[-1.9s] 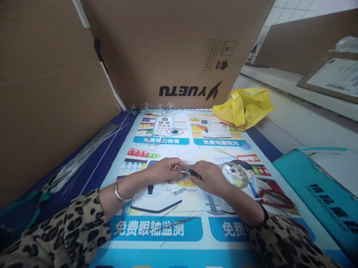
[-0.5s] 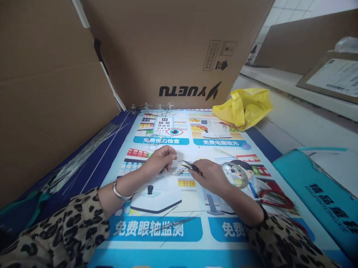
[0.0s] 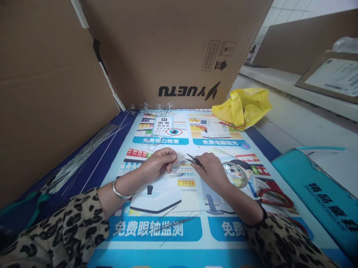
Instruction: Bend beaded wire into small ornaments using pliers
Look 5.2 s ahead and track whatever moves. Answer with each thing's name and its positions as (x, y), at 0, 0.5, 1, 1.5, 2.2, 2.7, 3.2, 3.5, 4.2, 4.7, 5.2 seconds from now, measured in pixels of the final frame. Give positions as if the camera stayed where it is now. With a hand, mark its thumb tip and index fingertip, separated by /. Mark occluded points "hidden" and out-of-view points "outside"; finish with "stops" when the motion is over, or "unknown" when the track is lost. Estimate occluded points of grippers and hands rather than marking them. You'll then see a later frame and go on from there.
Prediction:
small dark pliers: (196, 161) (193, 164) (193, 164) (192, 165) (191, 170) (198, 160) (196, 162) stops
beaded silver wire ornament: (178, 163) (179, 165) (179, 166) (178, 168) (177, 170) (179, 171) (177, 161) (177, 160) (182, 171) (182, 171) (178, 166)
left hand: (177, 157)/(176, 158) (178, 158)/(177, 160) (180, 163)/(177, 163) (179, 159)/(176, 161) (177, 158)/(175, 158) (177, 159)/(178, 158) (169, 149)/(171, 148) (171, 150)/(173, 150) (182, 159)/(184, 163) (186, 164)/(184, 169) (177, 158)/(175, 161)
right hand: (193, 163)/(195, 163) (192, 166)/(195, 166) (193, 167)/(198, 169) (191, 169)/(196, 171) (187, 174)/(192, 174) (194, 162)/(195, 159) (192, 164)/(194, 164) (191, 164)/(193, 167) (190, 167)/(190, 169) (187, 168)/(187, 166) (189, 166)/(193, 170)

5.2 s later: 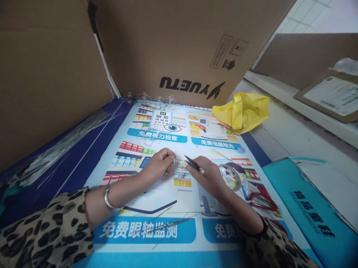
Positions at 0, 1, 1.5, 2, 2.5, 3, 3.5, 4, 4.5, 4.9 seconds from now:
beaded silver wire ornament: (177, 165) (177, 167) (178, 169) (178, 170) (178, 174) stops
left hand: (177, 157)/(174, 160) (178, 160)/(175, 165) (180, 160)/(176, 164) (182, 160)/(176, 164) (181, 167)/(178, 168) (182, 169)/(179, 174) (182, 165)/(179, 170) (181, 166)/(177, 171) (180, 167)/(179, 171) (180, 168)/(179, 173)
right hand: (189, 167)/(191, 170) (190, 168)/(192, 171) (189, 170)/(192, 173) (191, 170)/(193, 173) (189, 172)/(192, 175) (188, 169)/(191, 173) (192, 164)/(190, 157) (188, 169)/(193, 166) (189, 172)/(197, 166) (189, 172)/(198, 168)

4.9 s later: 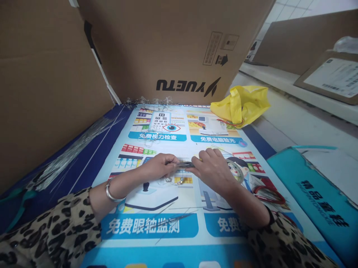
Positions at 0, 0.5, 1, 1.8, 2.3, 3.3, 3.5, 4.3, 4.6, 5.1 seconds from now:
small dark pliers: (188, 165) (187, 166) (187, 166) (189, 167) (186, 173) stops
beaded silver wire ornament: (177, 172) (176, 173) (176, 173) (175, 174) (174, 180) (174, 176) stops
left hand: (178, 165)/(178, 170) (178, 168)/(178, 171) (178, 168)/(177, 171) (179, 167)/(177, 171) (176, 174)/(176, 179) (178, 172)/(179, 175) (178, 168)/(179, 172) (177, 170)/(177, 175) stops
right hand: (189, 169)/(197, 164) (188, 170)/(196, 167) (188, 171)/(196, 168) (187, 171)/(195, 169) (187, 177)/(195, 172) (186, 175)/(195, 173) (185, 174)/(195, 172) (186, 175)/(194, 172) (198, 170)/(196, 172) (199, 170)/(196, 173)

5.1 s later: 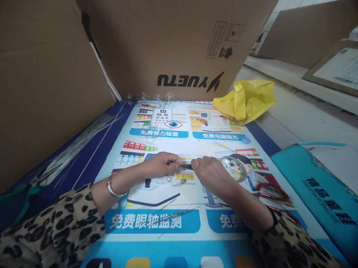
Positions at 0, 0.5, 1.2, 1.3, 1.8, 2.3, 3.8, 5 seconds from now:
small dark pliers: (188, 167) (204, 152) (207, 146) (204, 149) (190, 163) (189, 165) (188, 164) (190, 162)
beaded silver wire ornament: (177, 172) (178, 172) (178, 173) (179, 173) (177, 172) (177, 171) (175, 171) (173, 162)
left hand: (179, 167)/(178, 171) (180, 166)/(182, 169) (181, 166)/(182, 169) (181, 166)/(181, 170) (180, 166)/(179, 170) (179, 166)/(179, 169) (177, 166)/(177, 170) (178, 152)/(175, 157)
right hand: (201, 167)/(198, 170) (196, 156)/(193, 157) (202, 150)/(197, 151) (198, 154)/(194, 152) (187, 166)/(185, 163) (186, 170)/(187, 163) (191, 167)/(195, 166) (189, 165)/(192, 164)

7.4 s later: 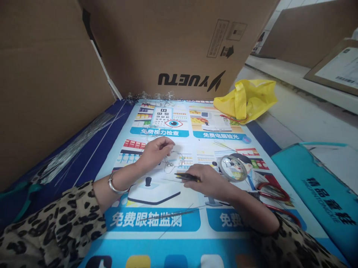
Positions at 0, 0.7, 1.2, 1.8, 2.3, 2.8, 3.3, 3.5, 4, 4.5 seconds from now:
small dark pliers: (187, 177) (193, 163) (199, 158) (192, 165) (191, 165) (193, 162) (193, 163) (193, 164) (194, 162) (191, 163)
beaded silver wire ornament: (172, 161) (182, 159) (185, 160) (182, 162) (182, 162) (183, 160) (182, 161) (182, 161) (185, 160) (183, 163)
left hand: (173, 146)/(173, 146) (181, 167)/(181, 167) (177, 160)/(181, 163) (179, 163)/(178, 163) (175, 159)/(182, 161) (179, 159)/(181, 159) (176, 159)/(180, 161) (179, 159)/(185, 162) (185, 163)/(184, 165) (185, 162)/(183, 164)
right hand: (185, 184)/(185, 183) (188, 169)/(187, 170) (191, 162)/(194, 166) (188, 169)/(194, 173) (188, 169)/(191, 172) (189, 167)/(195, 171) (188, 168)/(193, 171) (188, 168)/(192, 171) stops

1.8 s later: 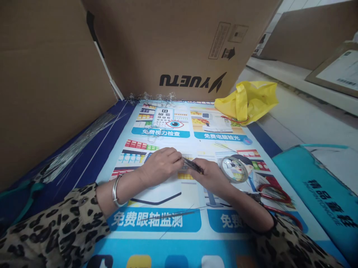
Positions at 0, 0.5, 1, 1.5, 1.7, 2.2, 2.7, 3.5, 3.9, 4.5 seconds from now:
small dark pliers: (193, 165) (192, 166) (194, 163) (194, 164) (194, 164) (195, 163) (192, 163) (191, 168) (189, 169) (187, 172)
left hand: (180, 163)/(179, 164) (177, 159)/(183, 162) (180, 159)/(182, 159) (177, 159)/(181, 161) (181, 160)/(186, 162) (186, 163)/(185, 166) (186, 162)/(184, 165) (185, 165)/(183, 169) (183, 166)/(184, 168) (184, 171)/(184, 170)
right hand: (189, 169)/(195, 174) (189, 169)/(192, 173) (190, 168)/(196, 172) (189, 168)/(194, 171) (189, 169)/(193, 171) (188, 167)/(192, 169) (187, 168)/(192, 172) (185, 171)/(187, 171) (185, 171)/(187, 173) (184, 176)/(186, 176)

